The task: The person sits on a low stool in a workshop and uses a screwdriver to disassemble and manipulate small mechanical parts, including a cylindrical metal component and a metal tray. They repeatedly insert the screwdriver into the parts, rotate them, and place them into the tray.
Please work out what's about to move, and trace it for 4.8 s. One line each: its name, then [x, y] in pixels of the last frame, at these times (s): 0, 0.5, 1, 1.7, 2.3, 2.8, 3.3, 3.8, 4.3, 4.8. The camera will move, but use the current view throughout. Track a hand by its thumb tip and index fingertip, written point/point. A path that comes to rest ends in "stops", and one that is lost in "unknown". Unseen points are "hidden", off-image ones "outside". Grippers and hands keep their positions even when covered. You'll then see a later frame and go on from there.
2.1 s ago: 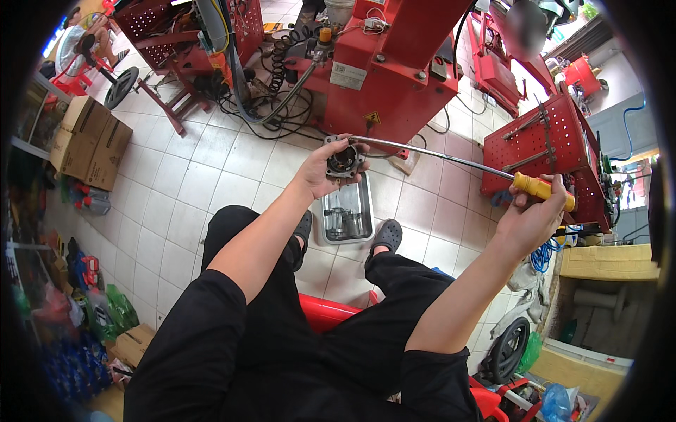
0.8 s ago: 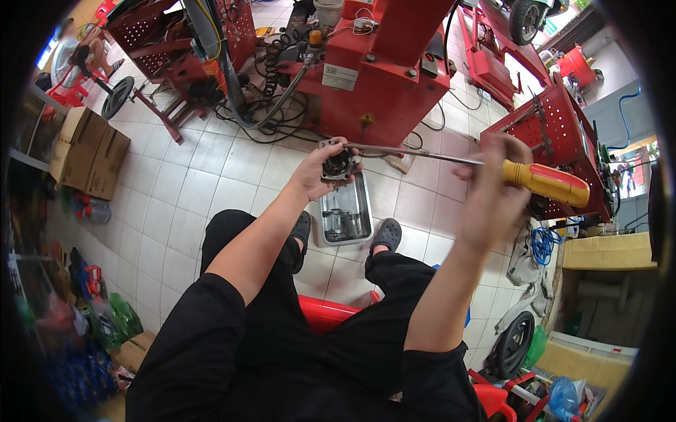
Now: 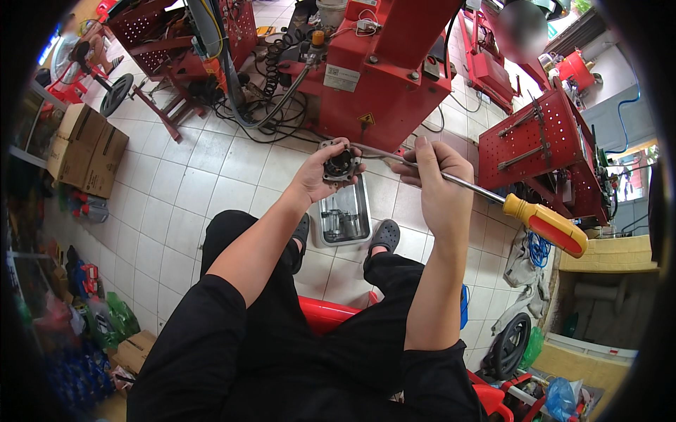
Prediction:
long screwdriver with yellow and red handle: [481, 191] [478, 191] [455, 197] [437, 201] [459, 205] [439, 208] [432, 205] [443, 194] [449, 179] [445, 174]
round metal motor end cap: [339, 164] [339, 164] [332, 158] [328, 153] [321, 137] [325, 135] [327, 139] [331, 144] [335, 148] [336, 149]
left hand: [340, 144]/[345, 143] [339, 145]/[345, 142] [331, 140]/[339, 138] [319, 130]/[333, 132] [302, 122]/[326, 130] [307, 122]/[330, 130] [311, 123]/[332, 131] [316, 126]/[337, 136] [320, 128]/[343, 139] [320, 129]/[343, 143]
right hand: [422, 138]/[407, 157] [415, 140]/[402, 156] [395, 152]/[387, 158] [383, 149]/[376, 151] [396, 160]/[390, 157] [379, 163]/[373, 160] [374, 169]/[373, 163] [375, 155]/[381, 155] [382, 154]/[384, 154] [383, 158]/[383, 155]

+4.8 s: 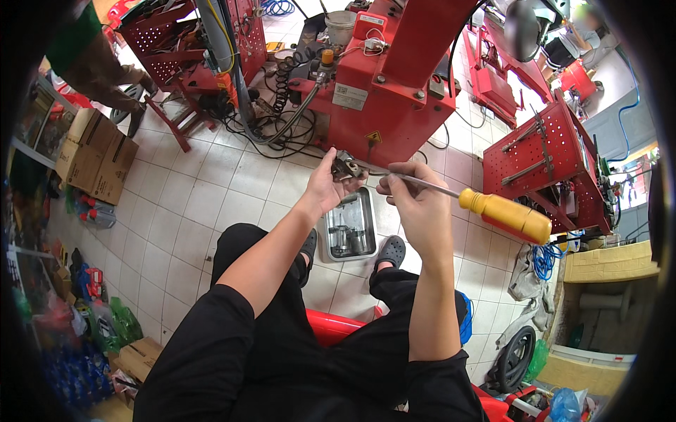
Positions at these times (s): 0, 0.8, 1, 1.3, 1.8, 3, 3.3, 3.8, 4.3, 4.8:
long screwdriver with yellow and red handle: [449, 191] [452, 182] [451, 180] [448, 181] [442, 185] [313, 274] [300, 269] [347, 217] [354, 216] [363, 213]
round metal motor end cap: [345, 167] [349, 171] [349, 171] [350, 170] [348, 169] [337, 165] [330, 161] [296, 136] stops
left hand: [330, 147]/[352, 160] [334, 150]/[354, 164] [335, 151]/[354, 165] [335, 150]/[354, 165] [332, 149]/[353, 163] [327, 148]/[342, 155] [322, 144]/[333, 148] [293, 127]/[300, 133] [296, 125]/[302, 124] [301, 127]/[301, 126]
right hand: [391, 177]/[391, 174] [403, 171]/[406, 172] [400, 172]/[399, 168] [397, 173]/[402, 170] [394, 178]/[397, 174] [302, 262]/[314, 259] [309, 260]/[289, 240] [347, 217]/[345, 207] [351, 211]/[340, 215] [360, 210]/[359, 204]

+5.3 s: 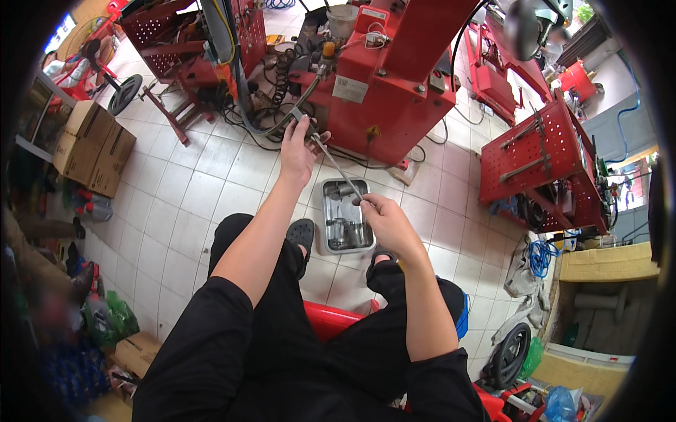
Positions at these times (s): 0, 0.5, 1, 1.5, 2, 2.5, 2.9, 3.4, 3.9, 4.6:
long screwdriver with yellow and red handle: [364, 205] [389, 220] [408, 243] [368, 225] [363, 224] [368, 224] [384, 207] [380, 226] [380, 227] [374, 187]
round metal motor end cap: [305, 127] [311, 140] [316, 137] [330, 151] [330, 151] [326, 149] [322, 144] [332, 152] [334, 150] [324, 145]
left hand: [301, 118]/[309, 119] [301, 125]/[311, 133] [300, 124]/[324, 130] [316, 138]/[335, 143] [315, 138]/[334, 142] [312, 138]/[329, 142] [307, 130]/[327, 137] [317, 139]/[341, 145] [321, 136]/[340, 141] [310, 135]/[335, 135]
right hand: [364, 204]/[360, 202] [385, 214]/[387, 213] [405, 248]/[404, 251] [367, 227]/[368, 228] [363, 223]/[363, 225] [368, 225]/[368, 226] [387, 223]/[390, 211] [386, 266]/[392, 247] [384, 269]/[391, 249] [362, 198]/[361, 214]

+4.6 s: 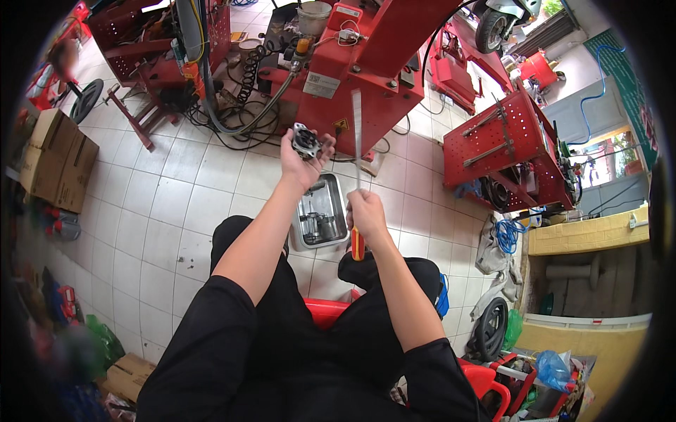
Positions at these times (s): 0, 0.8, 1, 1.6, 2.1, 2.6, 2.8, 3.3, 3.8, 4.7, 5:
long screwdriver with yellow and red handle: [358, 179] [359, 156] [369, 155] [385, 157] [384, 156] [387, 155] [402, 159] [393, 172] [401, 175] stops
round metal motor end cap: [305, 141] [334, 165] [333, 168] [337, 186] [337, 193] [338, 190] [338, 186] [324, 171] [321, 172] stops
left hand: [291, 132]/[316, 132] [321, 151]/[348, 158] [326, 152]/[344, 158] [347, 164]/[350, 170] [350, 174]/[352, 171] [349, 170]/[350, 170] [347, 166]/[349, 169] [330, 148]/[332, 150] [330, 148]/[330, 149] stops
right hand: [347, 191]/[347, 206] [356, 172]/[356, 171] [358, 170]/[356, 169] [361, 169]/[357, 168] [359, 170]/[356, 169] [365, 166]/[364, 167] [390, 161]/[379, 163] [386, 167]/[390, 175] [393, 169]/[401, 178] [388, 169]/[395, 179] [386, 168]/[392, 179]

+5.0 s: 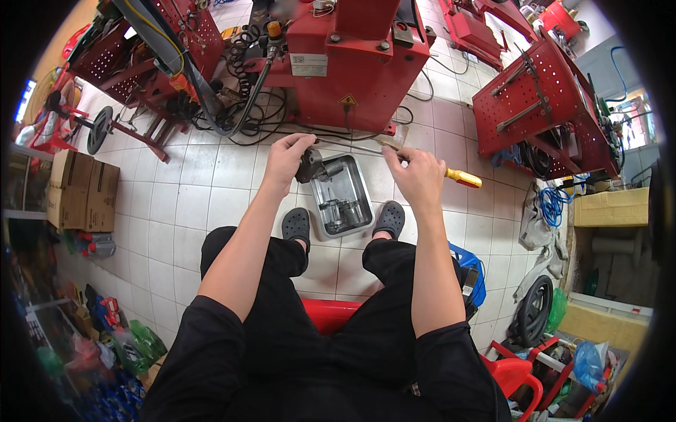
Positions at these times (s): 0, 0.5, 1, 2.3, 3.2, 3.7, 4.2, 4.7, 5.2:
long screwdriver with yellow and red handle: [406, 159] [395, 150] [378, 174] [379, 175] [375, 182] [376, 188] [378, 187] [374, 192] [373, 191]
round metal motor end cap: [308, 165] [300, 144] [282, 133] [280, 128] [285, 127] [286, 128] [288, 127] stops
left hand: [312, 137]/[315, 138] [286, 122]/[301, 126] [276, 125]/[282, 125] [286, 130]/[279, 123] [291, 131]/[283, 122] [294, 133]/[285, 123] [296, 132]/[287, 123] stops
right hand: [387, 150]/[399, 161] [394, 141]/[398, 163] [371, 166]/[378, 177] [367, 175]/[374, 170] [360, 179]/[370, 176] [355, 173]/[364, 177] [354, 175]/[363, 172] [351, 176]/[359, 178] [348, 174]/[350, 177]

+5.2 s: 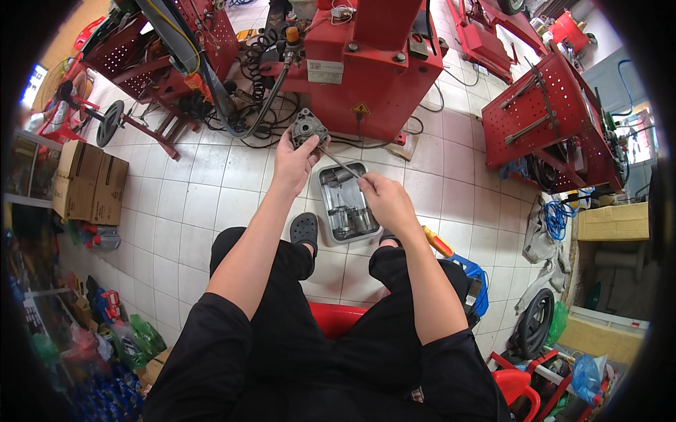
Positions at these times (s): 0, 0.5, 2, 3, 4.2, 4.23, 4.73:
long screwdriver with yellow and red handle: [386, 198] [385, 199] [373, 217] [363, 214] [369, 214] [366, 214] [362, 201]
left hand: [316, 137]/[306, 124] [316, 136]/[308, 125] [297, 131]/[310, 131] [289, 133]/[309, 128] stops
right hand: [362, 181]/[364, 184] [362, 180]/[364, 182] [377, 224]/[379, 223] [361, 212]/[364, 213] [366, 215]/[368, 217] [365, 215]/[367, 216] [356, 198]/[358, 200]

